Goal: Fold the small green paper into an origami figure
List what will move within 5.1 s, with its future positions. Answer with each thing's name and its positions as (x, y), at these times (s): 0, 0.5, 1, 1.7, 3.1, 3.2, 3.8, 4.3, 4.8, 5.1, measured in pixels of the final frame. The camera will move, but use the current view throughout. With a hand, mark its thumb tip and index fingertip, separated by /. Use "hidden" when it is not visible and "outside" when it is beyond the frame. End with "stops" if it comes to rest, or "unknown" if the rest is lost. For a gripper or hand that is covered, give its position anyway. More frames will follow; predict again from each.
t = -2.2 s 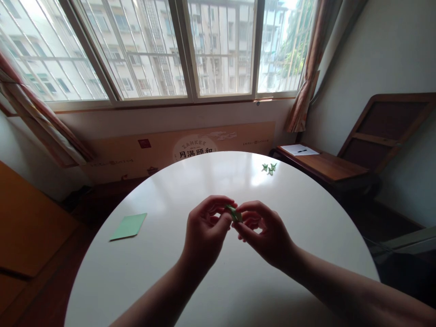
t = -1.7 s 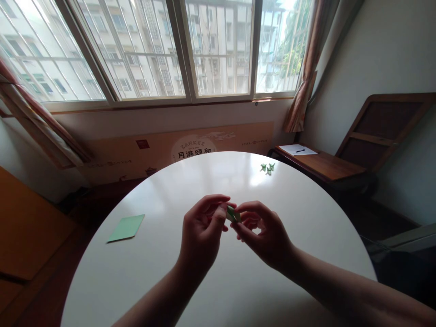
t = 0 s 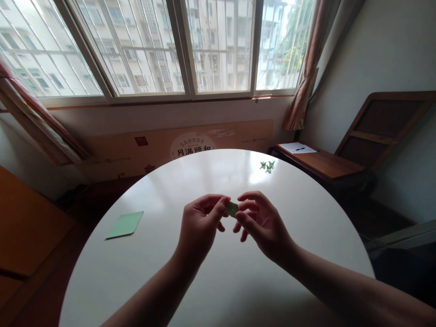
small folded green origami paper: (232, 210) (235, 211) (239, 214) (241, 217) (240, 217) (241, 217) (239, 217) (239, 209) stops
left hand: (231, 198)/(231, 203) (235, 202)/(238, 205) (237, 204)/(240, 206) (238, 207)/(240, 208) (229, 202)/(231, 211) (232, 207)/(235, 214) (236, 208)/(238, 210) (237, 208)/(236, 205) stops
right hand: (235, 218)/(239, 203) (238, 210)/(240, 210) (241, 210)/(241, 207) (240, 214)/(240, 210) (240, 214)/(238, 211) (239, 214)/(239, 210) (241, 213)/(238, 209) (243, 206)/(245, 202) stops

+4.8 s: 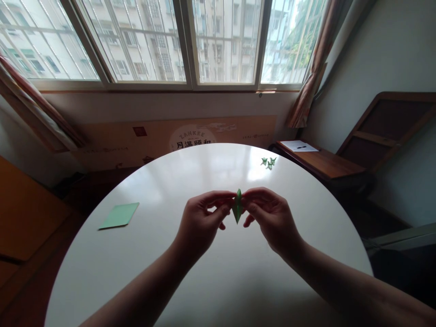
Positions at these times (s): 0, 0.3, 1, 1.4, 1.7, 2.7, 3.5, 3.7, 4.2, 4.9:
small folded green origami paper: (237, 207) (238, 208) (238, 209) (237, 210) (236, 210) (235, 213) (239, 214) (239, 215) (240, 216) (237, 217)
left hand: (235, 205)/(237, 199) (237, 206)/(238, 200) (233, 205)/(238, 199) (234, 205)/(237, 200) (235, 204)/(237, 199) (237, 207)/(237, 203) (237, 204)/(236, 208) (238, 204)/(238, 207) (238, 205)/(238, 209) (230, 204)/(232, 211)
right hand: (243, 204)/(243, 200) (241, 204)/(240, 199) (240, 204)/(239, 198) (239, 205)/(238, 199) (238, 206)/(238, 201) (237, 203)/(234, 205) (239, 206)/(237, 202) (239, 208)/(238, 203) (239, 210)/(236, 206) (231, 218)/(229, 215)

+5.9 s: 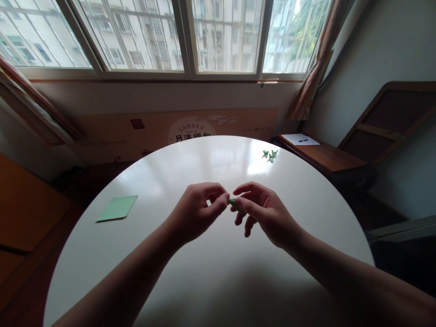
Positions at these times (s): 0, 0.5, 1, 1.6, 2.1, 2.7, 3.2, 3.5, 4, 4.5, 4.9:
small folded green origami paper: (236, 203) (243, 203) (250, 202) (251, 202) (251, 199) (251, 203) (249, 210) (248, 209) (245, 205) (246, 201) (236, 206)
left hand: (228, 197)/(228, 210) (234, 204)/(239, 200) (235, 204)/(237, 202) (236, 205)/(237, 205) (228, 195)/(235, 196) (232, 206)/(236, 209) (232, 211)/(236, 216) (231, 210)/(234, 216) (223, 208)/(226, 215) (236, 204)/(235, 212) (230, 193)/(229, 201)
right hand: (235, 201)/(233, 198) (244, 200)/(240, 199) (238, 214)/(239, 200) (238, 212)/(240, 202) (242, 203)/(245, 198) (239, 209)/(240, 207) (236, 216)/(235, 212) (234, 215)/(234, 210) (236, 210)/(240, 207) (236, 207)/(239, 201) (236, 200)/(235, 200)

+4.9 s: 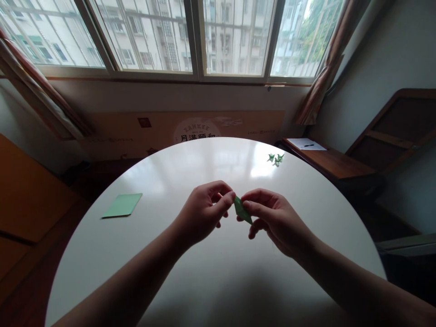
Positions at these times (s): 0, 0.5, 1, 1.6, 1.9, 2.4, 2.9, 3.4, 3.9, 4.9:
small folded green origami paper: (242, 210) (242, 200) (243, 203) (242, 203) (244, 203) (246, 205) (245, 208) (245, 214) (246, 214) (249, 215)
left hand: (237, 196)/(234, 204) (241, 202)/(241, 204) (243, 203)/(237, 201) (237, 201)/(240, 195) (241, 198)/(243, 196) (242, 199)/(241, 197) (243, 197)/(245, 198) (243, 202)/(244, 201) (242, 200)/(243, 205) (241, 199)/(242, 204)
right hand: (243, 204)/(241, 204) (246, 197)/(243, 196) (245, 201)/(248, 207) (246, 202)/(246, 197) (246, 203)/(246, 197) (249, 203)/(248, 196) (247, 205)/(246, 199) (246, 209)/(244, 203) stops

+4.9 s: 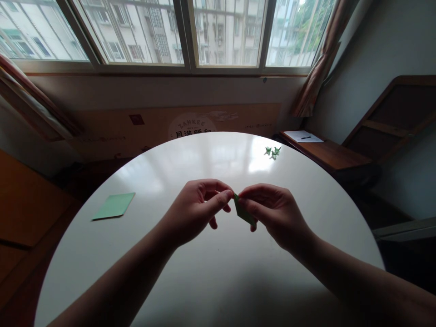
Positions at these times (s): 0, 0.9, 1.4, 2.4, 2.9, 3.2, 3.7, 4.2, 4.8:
small folded green origami paper: (245, 211) (245, 215) (244, 216) (242, 218) (244, 211) (245, 208) (236, 200) (231, 196) (233, 190)
left hand: (235, 195)/(238, 200) (240, 201)/(239, 204) (237, 201)/(236, 206) (233, 204)/(237, 210) (224, 179)/(226, 194) (236, 197)/(236, 212) (233, 193)/(234, 200) (237, 196)/(235, 207) (240, 198)/(239, 211)
right hand: (240, 204)/(238, 201) (240, 207)/(239, 203) (239, 208)/(236, 204) (236, 211)/(233, 207) (241, 207)/(239, 202) (241, 203)/(240, 199) (240, 195)/(238, 188) (234, 196)/(233, 200) (237, 192)/(238, 200)

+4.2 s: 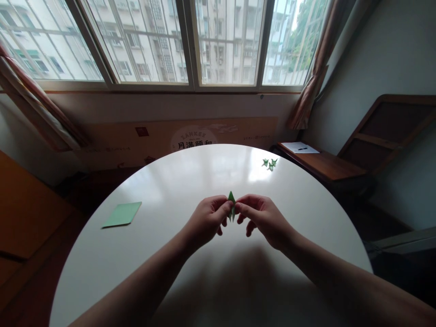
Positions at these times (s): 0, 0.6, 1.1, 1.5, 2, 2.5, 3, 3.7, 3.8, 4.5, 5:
small folded green origami paper: (232, 205) (234, 200) (238, 209) (238, 207) (234, 202) (237, 206) (234, 212) (233, 202) (233, 203) (245, 202) (244, 196)
left hand: (237, 205)/(235, 216) (239, 208)/(239, 219) (247, 216)/(243, 229) (247, 218)/(244, 227) (241, 206)/(241, 221) (243, 213)/(240, 227) (239, 207)/(236, 213) (225, 193)/(228, 203) (218, 187)/(223, 197) unknown
right hand: (235, 205)/(233, 209) (237, 202)/(238, 209) (236, 202)/(237, 209) (235, 204)/(238, 213) (235, 204)/(236, 210) (238, 197)/(238, 206) (235, 202)/(233, 208) (232, 203)/(230, 204) (232, 204)/(232, 205) (242, 202)/(243, 200) (241, 190)/(236, 195)

